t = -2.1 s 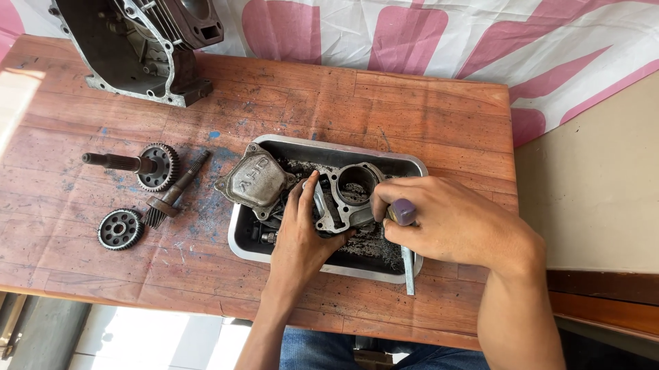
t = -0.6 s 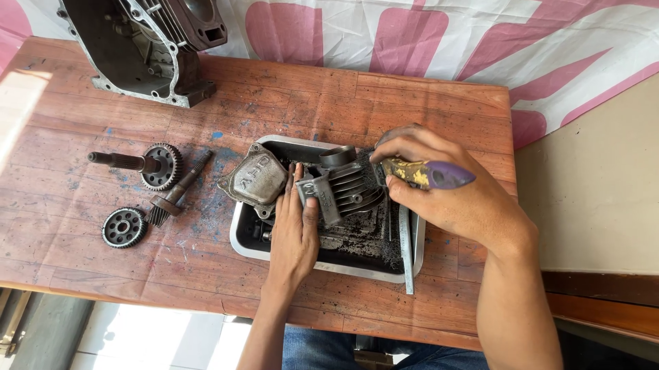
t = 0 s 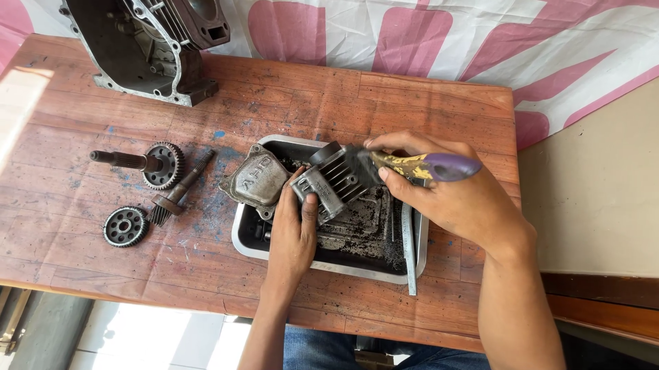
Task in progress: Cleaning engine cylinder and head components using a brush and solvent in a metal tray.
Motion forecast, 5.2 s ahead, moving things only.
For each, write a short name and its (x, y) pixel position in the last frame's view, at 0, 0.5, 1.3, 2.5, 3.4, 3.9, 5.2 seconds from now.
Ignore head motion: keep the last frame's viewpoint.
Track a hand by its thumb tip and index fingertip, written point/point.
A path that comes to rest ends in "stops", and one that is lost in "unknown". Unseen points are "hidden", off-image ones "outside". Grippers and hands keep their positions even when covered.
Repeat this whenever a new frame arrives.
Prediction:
paintbrush with yellow and purple handle: (408, 166) (407, 158) (390, 203) (385, 224) (389, 220) (474, 176) (429, 224)
left hand: (311, 195)/(306, 173) (310, 193)/(303, 173) (309, 195)/(303, 171) (306, 194)/(311, 193) (306, 191)/(312, 200) (307, 192)/(288, 169) (358, 219)/(306, 163)
right hand: (382, 181)/(370, 148) (383, 173)/(389, 172) (357, 222)/(362, 210) (370, 243)/(346, 229) (374, 237)/(357, 227) (442, 195)/(434, 177) (404, 213)/(408, 206)

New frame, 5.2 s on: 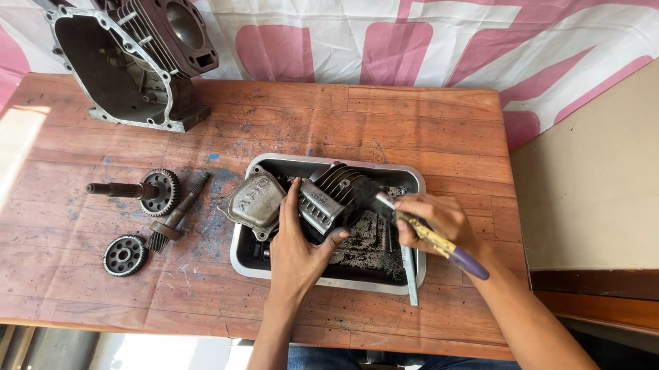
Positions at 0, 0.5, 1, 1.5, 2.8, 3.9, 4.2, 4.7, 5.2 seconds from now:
paintbrush with yellow and purple handle: (423, 230) (392, 277) (386, 276) (411, 261) (393, 270) (448, 224) (451, 200) (448, 188) (444, 189)
small finned engine cylinder block: (332, 201) (336, 199) (333, 200) (339, 211) (335, 210) (332, 209) (342, 212) stops
left hand: (352, 230)/(298, 179) (338, 217)/(293, 175) (328, 216)/(301, 176) (316, 209)/(306, 181) (301, 199)/(299, 178) (299, 200)/(298, 180) (317, 210)/(306, 181) stops
right hand: (398, 221)/(401, 214) (372, 261)/(364, 259) (362, 261)/(362, 254) (386, 256)/(395, 245) (371, 268)/(373, 248) (430, 225)/(430, 206) (440, 201)/(442, 190) (439, 181)/(442, 179) (429, 188)/(428, 184)

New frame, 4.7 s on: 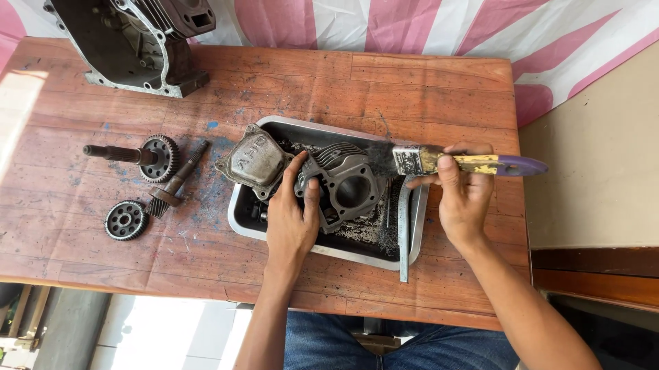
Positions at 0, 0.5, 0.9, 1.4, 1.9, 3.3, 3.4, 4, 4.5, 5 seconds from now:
paintbrush with yellow and purple handle: (453, 162) (449, 164) (464, 157) (456, 161) (452, 167) (420, 268) (394, 270) (391, 291) (403, 259) (419, 218)
left hand: (315, 183)/(307, 154) (316, 182)/(308, 154) (304, 171)/(304, 149) (304, 172)/(306, 152) (304, 173)/(307, 154) (304, 169)/(309, 156) (307, 171)/(313, 158) (312, 180)/(304, 157) (308, 181)/(310, 153) (300, 178)/(308, 152)
right hand: (444, 155)/(447, 153) (433, 162)/(431, 158) (456, 152)/(460, 146) (451, 151)/(447, 152) (445, 158)/(444, 162) (396, 260)/(403, 258) (379, 265)/(382, 264) (367, 286)/(377, 284) (384, 264)/(386, 253) (402, 216)/(406, 209)

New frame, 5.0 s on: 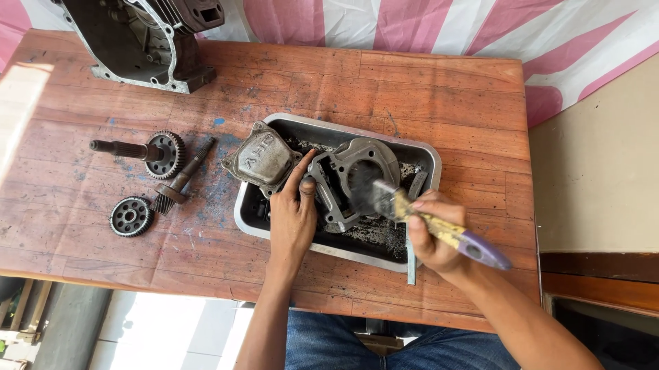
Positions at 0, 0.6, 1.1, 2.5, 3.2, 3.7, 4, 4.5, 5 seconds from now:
paintbrush with yellow and purple handle: (427, 219) (460, 197) (422, 199) (416, 197) (415, 188) (412, 190) (399, 199) (401, 194) (376, 208)
left hand: (309, 176)/(316, 150) (322, 181)/(318, 153) (331, 183)/(319, 149) (323, 178)/(311, 146) (342, 193)/(305, 145) (336, 188)/(307, 150) (336, 186)/(311, 154) (339, 190)/(310, 156) (343, 194)/(311, 160)
right hand: (410, 216)/(414, 210) (457, 185)/(459, 182) (407, 203)/(419, 192) (409, 198)/(419, 184) (409, 189)/(406, 163) (402, 193)/(398, 165) (388, 204)/(382, 177) (386, 189)/(392, 167) (356, 212)/(362, 184)

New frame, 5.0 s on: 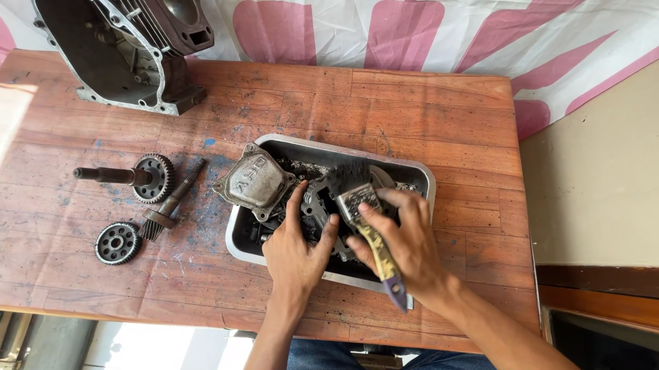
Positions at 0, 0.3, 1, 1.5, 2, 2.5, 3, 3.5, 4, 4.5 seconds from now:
paintbrush with yellow and purple handle: (372, 232) (395, 219) (397, 221) (385, 231) (378, 253) (401, 243) (421, 239) (409, 245) (400, 257) (395, 259)
right hand: (352, 237)/(357, 208) (374, 217)/(382, 192) (381, 220)/(382, 196) (370, 233)/(370, 209) (358, 258)/(360, 234) (379, 241)/(383, 225) (400, 231)/(403, 219) (390, 240)/(395, 227) (376, 252)/(383, 239) (372, 255)/(375, 240)

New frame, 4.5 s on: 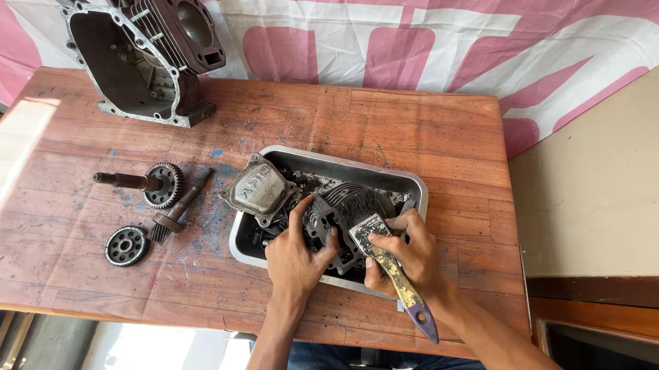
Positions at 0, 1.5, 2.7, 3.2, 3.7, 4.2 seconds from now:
paintbrush with yellow and purple handle: (388, 262) (416, 245) (406, 250) (414, 247) (406, 248) (384, 262)
right hand: (367, 258)/(369, 244) (379, 228)/(397, 205) (374, 241)/(387, 220) (379, 231)/(392, 211) (373, 234)/(389, 213) (351, 255)/(365, 226)

